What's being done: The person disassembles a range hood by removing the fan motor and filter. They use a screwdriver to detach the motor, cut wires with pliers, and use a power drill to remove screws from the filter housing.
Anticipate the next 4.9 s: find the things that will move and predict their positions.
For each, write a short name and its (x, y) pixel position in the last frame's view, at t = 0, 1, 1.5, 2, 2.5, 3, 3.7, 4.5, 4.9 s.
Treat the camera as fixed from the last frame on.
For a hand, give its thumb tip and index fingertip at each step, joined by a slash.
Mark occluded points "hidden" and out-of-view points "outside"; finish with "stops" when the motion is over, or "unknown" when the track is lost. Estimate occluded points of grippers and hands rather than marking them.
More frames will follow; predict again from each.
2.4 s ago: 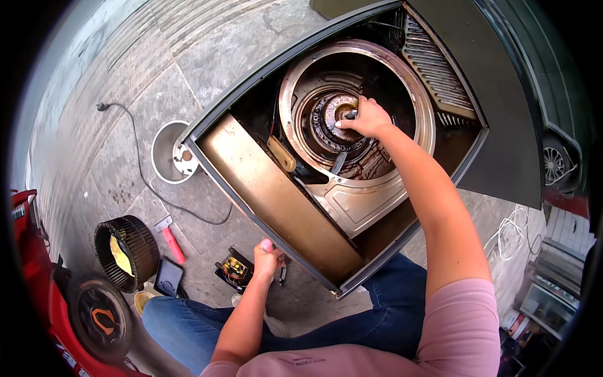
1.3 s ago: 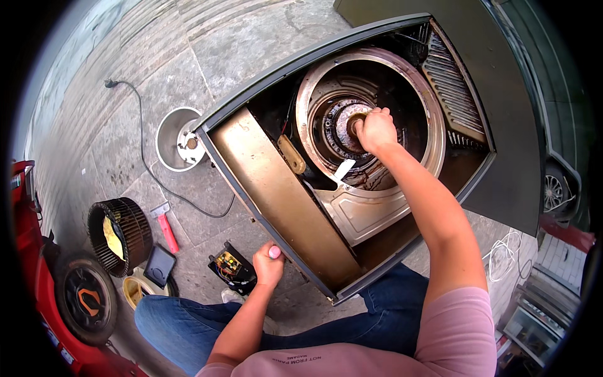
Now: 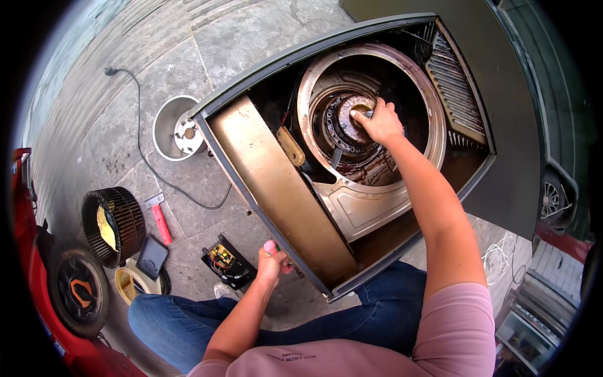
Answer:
greasy round fan motor: (354, 121) (353, 120) (352, 116) (355, 116) (352, 121) (401, 105) (418, 162) (404, 158) (399, 155)
long pink-handled screwdriver: (271, 248) (276, 247) (270, 246) (266, 239) (275, 240) (266, 239) (224, 233) hidden hidden
left hand: (288, 251)/(287, 249) (288, 249)/(288, 244) (288, 247)/(288, 245) (283, 238)/(281, 235) (287, 242)/(284, 235) (282, 244)/(279, 234) (222, 252)/(220, 230) (334, 139)/(328, 127) (340, 116)/(338, 115)
right hand: (353, 114)/(380, 103) (357, 115)/(378, 107) (353, 107)/(371, 102) (354, 107)/(372, 93) (356, 119)/(375, 104) (412, 92)/(427, 74) (435, 155)/(452, 143) (423, 155)/(441, 152) (420, 147)/(440, 146)

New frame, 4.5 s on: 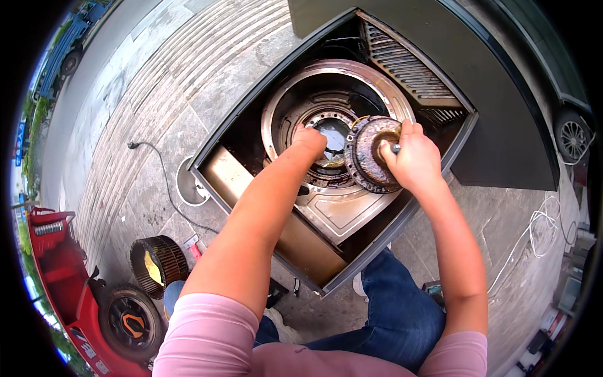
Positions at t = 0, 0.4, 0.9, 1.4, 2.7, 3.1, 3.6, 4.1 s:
greasy round fan motor: (378, 154) (371, 152) (378, 156) (371, 156) (437, 143) (384, 166) stops
thin yellow wire: hidden hidden (354, 126) (345, 130) (316, 163) stops
left hand: (321, 158)/(314, 148) (321, 136)/(321, 136) (341, 111)/(342, 105) (338, 128)/(331, 130) (236, 220)/(239, 212) (271, 190)/(270, 188) (274, 173)/(277, 169) (278, 174)/(275, 167)
right hand: (385, 144)/(406, 134) (377, 137)/(402, 128) (390, 142)/(408, 129) (382, 142)/(401, 130) (441, 145)/(465, 119) (406, 115)/(402, 72) (333, 147)/(321, 122) (340, 153)/(329, 128)

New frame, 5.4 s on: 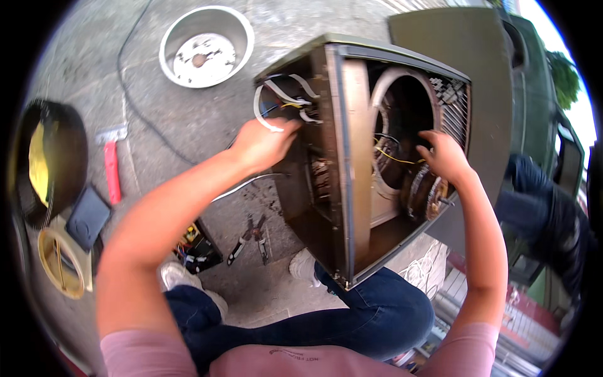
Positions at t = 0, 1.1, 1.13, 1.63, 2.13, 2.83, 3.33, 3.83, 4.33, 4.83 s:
black-handled pliers: (253, 238) (253, 238) (253, 238) (253, 238) (253, 238) (248, 227) (514, 184) (478, 205) (503, 206) (454, 148)
left hand: (293, 135)/(290, 133) (226, 213)/(233, 202) (224, 208)/(228, 197) (146, 188)/(147, 176) (245, 248)/(241, 240) (234, 231)/(233, 219) (491, 183)/(486, 166) (466, 207)/(447, 207) (401, 122)/(382, 125) (381, 136)/(384, 136)
right hand: (422, 149)/(424, 136) (460, 145)/(457, 148) (462, 146)/(461, 147) (454, 147)/(467, 113) (459, 209)/(483, 172) (473, 177)/(474, 153) (458, 235)/(435, 159) (443, 240)/(443, 188) (483, 227)/(484, 196) (454, 167)/(453, 167)

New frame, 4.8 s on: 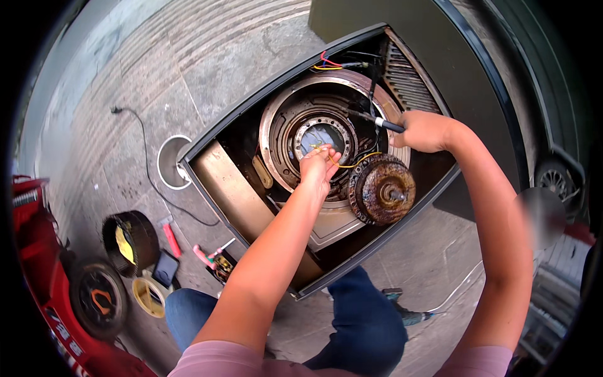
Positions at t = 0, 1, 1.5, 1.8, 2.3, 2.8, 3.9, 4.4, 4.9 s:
greasy round fan motor: (383, 189) (383, 189) (383, 189) (383, 189) (383, 189) (385, 182) (232, 276) (201, 311) (193, 311)
black-handled pliers: (379, 122) (379, 168) (364, 174) (361, 176) (463, 164) (446, 309) (463, 308) (485, 310) (494, 310)
thin yellow wire: (343, 165) (329, 194) (333, 193) (332, 196) (340, 203) (340, 203) (197, 259) (182, 297) (188, 295)
left hand: (325, 148)/(330, 145) (342, 199)/(336, 197) (346, 201)/(339, 196) (348, 202)/(342, 197) (353, 239)/(332, 234) (397, 203)/(379, 204) (232, 295)/(221, 303) (210, 326)/(204, 334) (193, 315)/(194, 323)
right hand: (393, 143)/(406, 140) (352, 156)/(391, 176) (335, 166)/(374, 180) (332, 168)/(369, 180) (472, 178)/(437, 179) (454, 324)/(436, 318) (463, 324)/(455, 323) (479, 325)/(477, 323) (484, 325)/(486, 322)

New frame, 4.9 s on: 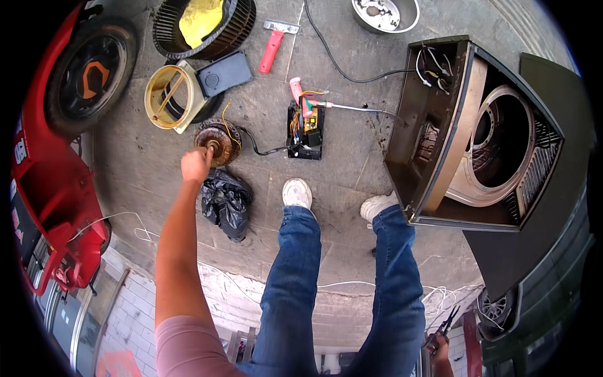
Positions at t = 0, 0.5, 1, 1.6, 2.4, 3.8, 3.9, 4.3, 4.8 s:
black-handled pliers: (443, 330) (440, 305) (431, 276) (421, 261) (409, 247) (440, 252) (440, 252) (440, 252) hidden
metal bowl with screws: (385, 12) (385, 12) (385, 12) (385, 12) (328, 3) (443, 330) (447, 324) (456, 347) (498, 321)
teal cordless drill: (403, 275) (403, 275) (403, 275) (403, 275) (403, 275) (374, 261) (374, 261) (388, 309) (410, 342)
left hand: (213, 148)/(206, 157) (230, 146)/(222, 140) (324, 119)/(324, 107) (298, 101)/(291, 92) (272, 5)/(264, 18) (437, 338)/(439, 330) (442, 330)/(442, 322) (450, 340)/(450, 335) (485, 324)/(485, 319)
right hand: (438, 335)/(437, 334) (434, 311)/(437, 307) (427, 277)/(429, 275) (420, 258)/(417, 258) (409, 249)/(407, 257) (377, 258)/(368, 254) (373, 261)/(365, 258) (383, 311)/(378, 308) (407, 339)/(404, 334)

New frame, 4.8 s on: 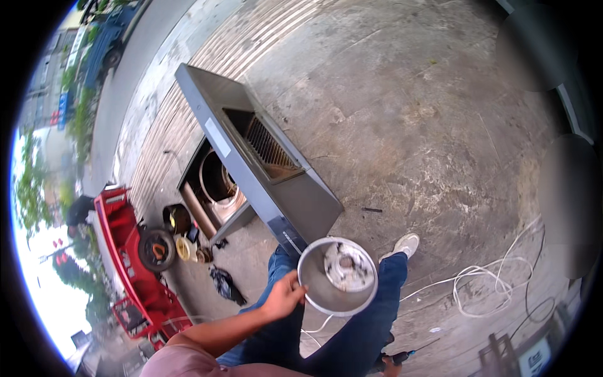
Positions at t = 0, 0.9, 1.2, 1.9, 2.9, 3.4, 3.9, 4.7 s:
metal bowl with screws: (337, 276) (332, 112) (318, 90) (290, 60) stops
teal cordless drill: (391, 358) (523, 186) (463, 50) (331, 37) (319, 104) (328, 112) (338, 118) (341, 123)
left hand: (307, 287)/(309, 281) (341, 138)/(342, 140) (332, 110)/(333, 112) (304, 65)/(305, 72) (299, 131)/(310, 117) (307, 149)/(315, 143) (311, 151)/(309, 153) (308, 154)/(307, 154)
right hand: (387, 356)/(395, 352) (531, 190)/(538, 183) (488, 60)/(478, 39) (351, 23)/(337, 23) (338, 94)/(324, 100) (334, 117)/(335, 115) (341, 124)/(343, 123) (348, 130)/(349, 128)

